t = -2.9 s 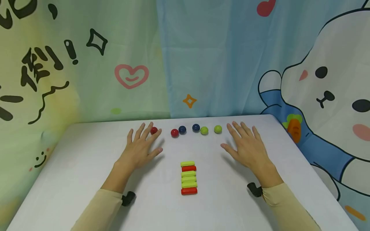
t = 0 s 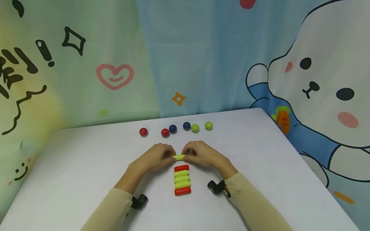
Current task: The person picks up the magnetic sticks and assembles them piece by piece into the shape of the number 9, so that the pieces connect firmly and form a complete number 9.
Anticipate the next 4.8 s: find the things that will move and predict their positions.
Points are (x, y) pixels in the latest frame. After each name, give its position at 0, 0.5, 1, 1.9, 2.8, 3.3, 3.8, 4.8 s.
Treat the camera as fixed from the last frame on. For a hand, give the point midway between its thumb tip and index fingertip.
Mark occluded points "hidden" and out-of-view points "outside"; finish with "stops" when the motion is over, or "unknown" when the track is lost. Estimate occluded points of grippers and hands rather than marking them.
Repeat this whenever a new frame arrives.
yellow-green magnetic stick: (179, 157) (177, 154) (172, 152) stops
dark blue magnetic ball: (173, 129) (173, 129) (173, 129) (173, 129) (174, 132) (179, 136) (183, 143) (182, 149)
right hand: (188, 156) (186, 154) (186, 149) (180, 129) (178, 132) (184, 136) (187, 144) (186, 149)

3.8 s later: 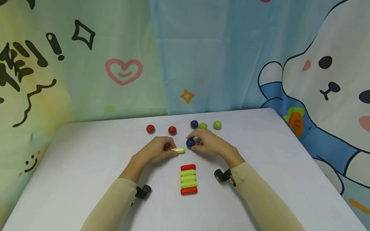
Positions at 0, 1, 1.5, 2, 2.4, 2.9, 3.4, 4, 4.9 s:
red magnetic ball: (172, 130) (172, 130) (172, 130) (172, 130) (172, 130) (172, 130) (172, 130) (171, 133) (170, 145)
left hand: (181, 151) (182, 150) (183, 150) (183, 149) (179, 148) (176, 137) (177, 131) (178, 133) (177, 145)

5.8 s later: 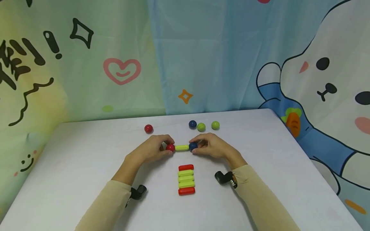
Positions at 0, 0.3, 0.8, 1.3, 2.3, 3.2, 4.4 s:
red magnetic stick: (186, 167) (186, 167) (186, 167) (186, 167) (186, 167) (187, 168) (169, 162)
left hand: (178, 148) (178, 149) (177, 148) (175, 148) (183, 162) (191, 166) (170, 160)

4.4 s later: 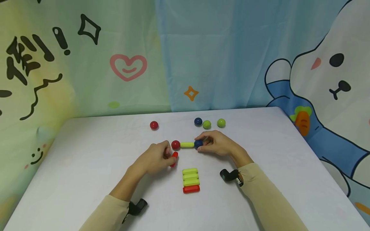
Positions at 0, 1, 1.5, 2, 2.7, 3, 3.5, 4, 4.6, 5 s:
red magnetic ball: (154, 125) (154, 125) (154, 125) (154, 125) (154, 125) (154, 125) (154, 128) (156, 131) (158, 144) (162, 155)
left hand: (176, 156) (176, 157) (177, 155) (169, 140) (159, 126) (160, 124) (160, 127) (162, 130) (164, 144) (165, 156)
right hand: (201, 145) (201, 145) (201, 145) (201, 145) (201, 144) (201, 142) (197, 139) (191, 144) (182, 149) (181, 151)

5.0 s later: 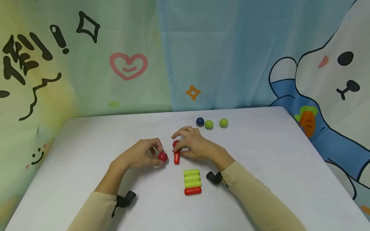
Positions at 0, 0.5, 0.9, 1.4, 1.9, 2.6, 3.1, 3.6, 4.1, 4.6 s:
red magnetic stick: (176, 157) (177, 157) (177, 156) (177, 155) (177, 155) (177, 157) (179, 155) (178, 152) stops
red magnetic ball: (162, 157) (167, 163) (168, 165) (170, 164) (173, 166) (174, 168) (177, 167) (178, 164) (179, 162) (180, 161)
left hand: (166, 157) (171, 163) (171, 165) (175, 164) (178, 167) (177, 169) (181, 167) (182, 164) (183, 162) (184, 161)
right hand: (182, 152) (183, 151) (182, 151) (182, 151) (182, 151) (183, 150) (200, 138) (203, 140) (203, 140) (202, 150)

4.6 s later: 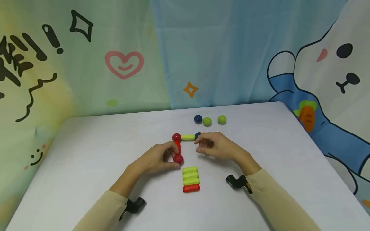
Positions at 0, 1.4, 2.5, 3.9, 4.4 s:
yellow-green magnetic stick: (190, 169) (195, 167) (192, 159) stops
left hand: (183, 159) (183, 158) (182, 159) (191, 158) (193, 158)
right hand: (200, 147) (199, 165) (196, 159) (203, 154) (203, 154)

